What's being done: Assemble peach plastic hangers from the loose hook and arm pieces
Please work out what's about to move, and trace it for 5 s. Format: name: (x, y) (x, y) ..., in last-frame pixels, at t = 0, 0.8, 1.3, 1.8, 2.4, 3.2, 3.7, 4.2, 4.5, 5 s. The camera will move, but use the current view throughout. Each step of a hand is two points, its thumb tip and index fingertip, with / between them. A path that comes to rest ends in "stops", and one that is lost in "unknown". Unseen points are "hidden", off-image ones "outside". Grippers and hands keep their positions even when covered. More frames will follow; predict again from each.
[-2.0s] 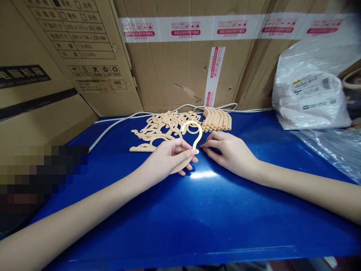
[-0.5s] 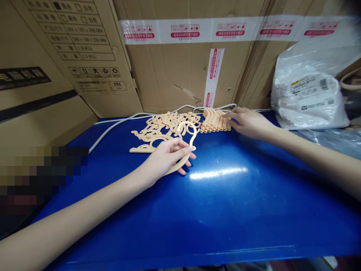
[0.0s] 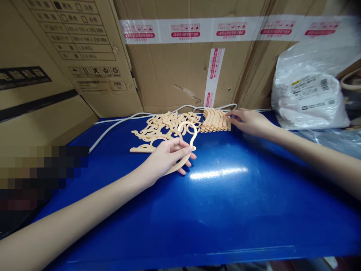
peach curved hanger arm: (227, 118) (227, 117) (228, 104) (220, 144) (215, 146) (216, 146) (214, 154) (213, 153) (215, 154) (217, 152)
left hand: (196, 148)/(192, 152) (196, 148)/(192, 153) (197, 148)/(194, 153) (195, 137)/(193, 147) (202, 163)/(196, 157) (197, 151)/(197, 164) (201, 153)/(198, 162) (190, 142)/(189, 148) (194, 147)/(191, 152) (196, 149)/(194, 152)
right hand: (228, 119)/(225, 117) (226, 122)/(228, 116) (236, 108)/(232, 105) (223, 112)/(228, 129) (216, 122)/(220, 139) (208, 136)/(222, 148) (201, 161)/(208, 159) (201, 160)/(202, 157) (200, 161)/(204, 157) (201, 159)/(200, 153)

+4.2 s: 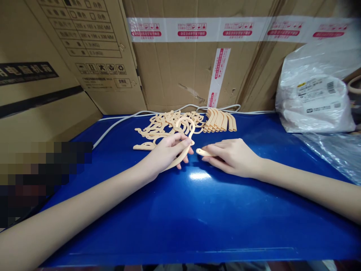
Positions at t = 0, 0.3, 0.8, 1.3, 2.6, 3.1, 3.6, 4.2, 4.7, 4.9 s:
peach hanger hook with attached arm: (191, 143) (194, 145) (196, 146) (198, 149) (197, 150) (199, 150) (199, 149) (200, 154) stops
left hand: (195, 140)/(193, 147) (198, 146)/(195, 151) (201, 147)/(198, 151) (202, 151)/(199, 157) (201, 153)/(196, 157) (202, 154)/(197, 158) (202, 153)/(197, 157) (201, 159)/(198, 161) (203, 158)/(199, 161) (204, 159)/(198, 161)
right hand: (205, 159)/(205, 156) (204, 160)/(207, 157) (204, 158)/(204, 153) (206, 159)/(202, 153) (206, 163)/(203, 156) (205, 163)/(202, 158) (206, 163)/(203, 159) (205, 166)/(205, 159) stops

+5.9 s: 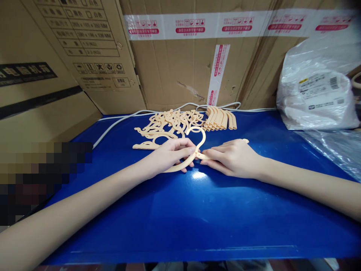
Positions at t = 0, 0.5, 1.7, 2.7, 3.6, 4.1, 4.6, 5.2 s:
peach hanger hook with attached arm: (197, 149) (197, 151) (199, 152) (200, 153) (207, 152) (206, 158) (226, 151) (233, 150)
peach curved hanger arm: (222, 154) (219, 153) (219, 142) (230, 149) (228, 143) (240, 151) (249, 153) (265, 162)
thin peach hanger end piece: (180, 130) (180, 130) (180, 130) (180, 130) (180, 130) (180, 132) (189, 143) (185, 160)
left hand: (199, 150)/(197, 156) (205, 157)/(195, 166) (205, 156)/(190, 171) (199, 164)/(188, 168) (169, 125)/(166, 127) (187, 148)/(184, 143) (197, 164)/(192, 166) (193, 156)/(187, 155)
right hand: (203, 163)/(208, 160) (204, 163)/(207, 157) (204, 158)/(205, 147) (209, 152)/(210, 153) (212, 149)/(214, 149) (199, 181)/(193, 173) (205, 177)/(206, 176) (206, 180)/(204, 171)

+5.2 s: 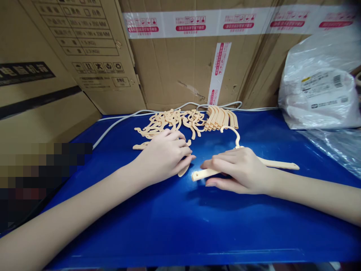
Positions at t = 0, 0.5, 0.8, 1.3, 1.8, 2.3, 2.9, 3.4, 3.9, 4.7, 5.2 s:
peach hanger hook with attached arm: (236, 151) (230, 152) (230, 152) (228, 152) (229, 151) (233, 150) (235, 143) (240, 143) (239, 143) (243, 140) (244, 140)
peach curved hanger arm: (270, 163) (260, 154) (251, 148) (249, 149) (250, 148) (243, 139) (243, 135) (256, 140) (265, 151) (270, 156) (272, 156)
thin peach hanger end piece: (187, 160) (183, 167) (181, 168) (175, 167) (177, 166) (178, 165) (180, 159) (183, 152) (181, 153) (181, 157) (181, 159)
left hand: (195, 157)/(188, 156) (195, 160)/(183, 152) (193, 163)/(184, 158) (184, 162)/(187, 162) unknown
right hand: (208, 182)/(206, 172) (207, 183)/(203, 179) (207, 183)/(203, 179) (206, 183)/(202, 179) (207, 183)/(202, 180) (208, 179)/(200, 175) (210, 168)/(202, 163) (209, 167)/(198, 159) (208, 167)/(197, 161) (209, 164)/(198, 155) (209, 164)/(198, 155)

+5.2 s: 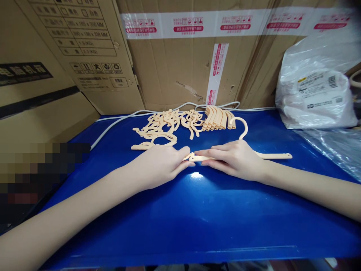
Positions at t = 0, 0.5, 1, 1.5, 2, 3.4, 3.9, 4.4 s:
peach hanger hook with attached arm: (240, 140) (240, 141) (239, 141) (241, 140) (239, 140) (236, 141) (234, 141) (232, 142)
left hand: (192, 162)/(180, 163) (190, 159)/(179, 159) (188, 159)/(178, 159) (187, 160)/(178, 161) (190, 161)/(179, 160) (190, 162)/(180, 161) (192, 165)/(182, 162) (193, 170)/(181, 166)
right hand: (206, 164)/(196, 156) (206, 164)/(195, 156) (206, 163)/(196, 159) (206, 163)/(196, 157) (206, 163)/(195, 158) (203, 165)/(199, 162) (203, 165)/(200, 163) (205, 169)/(198, 167)

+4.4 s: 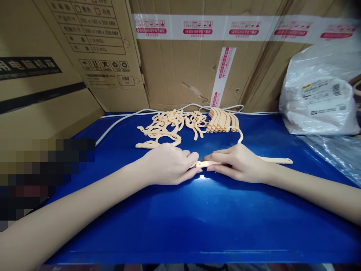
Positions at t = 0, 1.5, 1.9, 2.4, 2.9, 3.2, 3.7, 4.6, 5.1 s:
peach hanger hook with attached arm: (239, 144) (232, 174) (228, 170) (227, 169) (226, 168) stops
peach curved hanger arm: (268, 160) (240, 142) stops
thin peach hanger end piece: (185, 164) (175, 173) (180, 154) (201, 157) (204, 157) (204, 157) (203, 157) (200, 159) (200, 159)
left hand: (199, 170)/(187, 165) (206, 192)/(188, 183) (207, 172)/(203, 168) (204, 169)/(203, 166) (208, 181)/(203, 168) (208, 178)/(201, 168) (206, 177)/(203, 168) (201, 174)/(200, 167) (204, 176)/(199, 166)
right hand: (211, 169)/(203, 167) (212, 179)/(208, 163) (210, 161)/(210, 161) (211, 160)/(210, 159) (210, 159)/(208, 155) stops

